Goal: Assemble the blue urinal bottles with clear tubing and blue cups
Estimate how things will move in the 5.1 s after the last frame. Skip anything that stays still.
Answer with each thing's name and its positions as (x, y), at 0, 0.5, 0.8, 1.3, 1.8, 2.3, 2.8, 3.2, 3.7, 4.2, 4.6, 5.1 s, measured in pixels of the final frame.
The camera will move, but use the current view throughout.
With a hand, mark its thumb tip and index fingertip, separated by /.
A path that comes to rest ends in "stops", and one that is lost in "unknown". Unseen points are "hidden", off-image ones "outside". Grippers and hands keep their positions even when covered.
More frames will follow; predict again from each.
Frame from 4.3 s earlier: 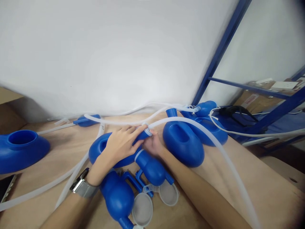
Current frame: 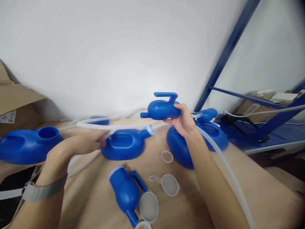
blue cup with handle and spout: (162, 109) (151, 119) (161, 112) (158, 116) (164, 119) (171, 125) (167, 122) (164, 119) (161, 123) (162, 123) (176, 130) (175, 125)
long clear tubing: (76, 159) (84, 160) (90, 160) (130, 128) (138, 129) (107, 157) (136, 123) (135, 127) (93, 160) (93, 157) stops
right hand: (173, 105)/(171, 103) (160, 107)/(155, 109) (170, 102)/(166, 104) (168, 105)/(166, 104) (178, 112)/(175, 107) (188, 123)/(186, 117) (180, 120)/(180, 114) (175, 112)/(174, 108) (170, 107)/(169, 111) (173, 107)/(171, 108) (191, 111)/(186, 112) (185, 103)/(178, 106)

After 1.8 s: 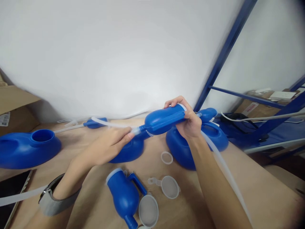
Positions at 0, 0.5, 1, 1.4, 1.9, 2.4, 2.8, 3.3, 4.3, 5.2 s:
blue cup with handle and spout: (163, 120) (170, 126) (166, 124) (162, 120) (160, 124) (161, 124) (175, 131) (174, 126) (164, 122) (171, 110)
long clear tubing: (133, 132) (96, 167) (131, 127) (131, 129) (86, 166) (82, 166) (84, 164) (83, 165) (79, 167) (88, 154)
left hand: (135, 133)/(125, 143) (137, 129)/(127, 149) (134, 128)/(129, 138) (134, 132)/(129, 138) (140, 138)/(135, 135) (139, 134)/(131, 143) (149, 135)/(138, 153) (152, 140)/(145, 158) (135, 134)/(136, 134) (143, 124)/(146, 129)
right hand: (177, 112)/(174, 107) (187, 124)/(185, 117) (179, 121)/(178, 114) (174, 113)/(173, 108) (168, 108)/(167, 111) (172, 107)/(169, 109) (191, 111)/(185, 112) (183, 103)/(176, 107) (175, 102)/(173, 108) (188, 96)/(183, 99)

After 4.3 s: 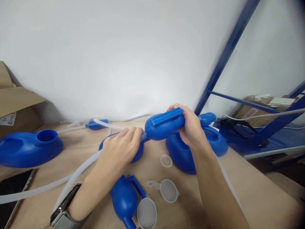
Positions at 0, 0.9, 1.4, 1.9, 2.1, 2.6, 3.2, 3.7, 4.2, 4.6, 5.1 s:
blue cup with handle and spout: (164, 125) (171, 114) (164, 119) (160, 121) (163, 121) (163, 118) (163, 117) (160, 117) (160, 119) (161, 127) (159, 119)
long clear tubing: (87, 164) (93, 151) (90, 154) (90, 154) (90, 152) (90, 151) (91, 152) (90, 151) (90, 153) (92, 159) (87, 152)
left hand: (136, 136)/(137, 136) (143, 127)/(147, 132) (143, 126)/(145, 137) (147, 128)/(144, 139) (149, 130)/(148, 142) (143, 127)/(144, 126) (136, 128)/(141, 132) (137, 126)/(139, 142) (137, 128)/(136, 142) (138, 128)/(134, 141) (139, 129)/(138, 143)
right hand: (175, 107)/(173, 112) (187, 101)/(182, 104) (178, 104)/(173, 107) (173, 105)/(168, 109) (175, 105)/(170, 109) (178, 104)/(171, 107) (177, 103)/(174, 102) (175, 103)/(173, 102) (177, 109)/(175, 103) (173, 120)/(169, 119) (175, 106)/(170, 107)

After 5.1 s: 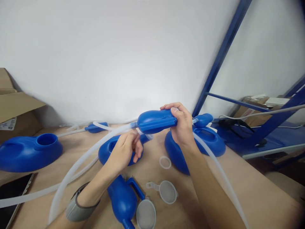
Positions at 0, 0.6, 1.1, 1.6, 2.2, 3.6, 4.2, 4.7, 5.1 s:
blue cup with handle and spout: (156, 122) (155, 121) (156, 122) (153, 121) (154, 121) (157, 121) (132, 122) (123, 128) (106, 128)
long clear tubing: (86, 155) (86, 154) (86, 155) (85, 154) (86, 154) (127, 129) (85, 171) (80, 172) (78, 174)
left hand: (137, 131)/(136, 144) (135, 130)/(136, 146) (137, 132)/(136, 153) (134, 130)/(137, 145) (135, 129)/(138, 144) (134, 134)/(128, 132) (119, 129)/(118, 131) (119, 140)/(115, 111) (108, 141)/(110, 118)
right hand: (170, 108)/(166, 110) (169, 107)/(165, 109) (169, 107)/(165, 109) (167, 107)/(162, 109) (167, 107)/(163, 111) (168, 105)/(165, 109) (149, 116)/(147, 111) (134, 132)/(137, 135) (129, 136)/(125, 130)

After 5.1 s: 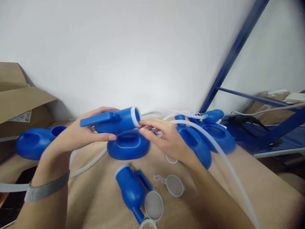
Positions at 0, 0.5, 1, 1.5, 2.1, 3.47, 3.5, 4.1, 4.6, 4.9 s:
blue cup with handle and spout: (115, 122) (107, 126) (114, 129) (131, 134) (136, 131) (146, 139) (146, 139) (145, 143) (146, 144) (148, 143)
long clear tubing: (91, 164) (89, 166) (89, 165) (95, 161) (96, 160) (59, 179) (59, 179) (105, 163) (105, 165) (64, 176)
clear round lid with tab: (174, 185) (174, 187) (166, 172) (157, 126) (159, 127) (168, 136) (168, 136) (167, 140) (168, 141) (171, 141)
left hand: (119, 135)/(119, 112) (110, 137)/(111, 120) (113, 140)/(117, 120) (131, 144)/(135, 125) (139, 144)/(139, 123) (149, 146)/(151, 129) (149, 147)/(151, 129) (147, 138)/(143, 131) (145, 139)/(143, 132) (152, 140)/(149, 131)
right hand: (139, 130)/(135, 124) (148, 194)/(152, 171) (151, 160)/(155, 159) (163, 113)/(164, 114) (170, 104)/(168, 109) (175, 108)/(148, 107) (174, 108)/(148, 107) (173, 121)/(143, 107) (186, 123)/(141, 112) (185, 117)/(149, 103)

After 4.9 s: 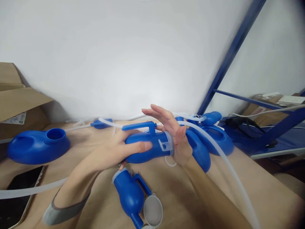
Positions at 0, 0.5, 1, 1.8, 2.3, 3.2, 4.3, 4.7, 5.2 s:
blue cup with handle and spout: (148, 146) (148, 145) (151, 145) (146, 137) (144, 135) (139, 133) (144, 150) (141, 140) (118, 124)
long clear tubing: (60, 183) (63, 181) (75, 175) (65, 183) (66, 182) (78, 167) (68, 176) (45, 191) (87, 168)
clear round lid with tab: (171, 144) (172, 144) (175, 143) (166, 135) (164, 131) hidden (166, 154) (164, 141) (134, 115)
left hand: (151, 143)/(148, 133) (158, 151)/(158, 129) (155, 157)/(155, 142) (151, 142)/(153, 122) (150, 134)/(148, 125) (148, 135)/(145, 122) (149, 156)/(149, 143) (148, 149)/(144, 130) (116, 135)/(119, 115)
right hand: (186, 120)/(149, 106) (187, 115)/(149, 105) (175, 107)/(148, 109) (152, 120)/(148, 111) (157, 116)/(152, 115) (152, 128)/(144, 126) (151, 146)/(155, 143) (154, 134)/(151, 130) (154, 136)/(151, 123)

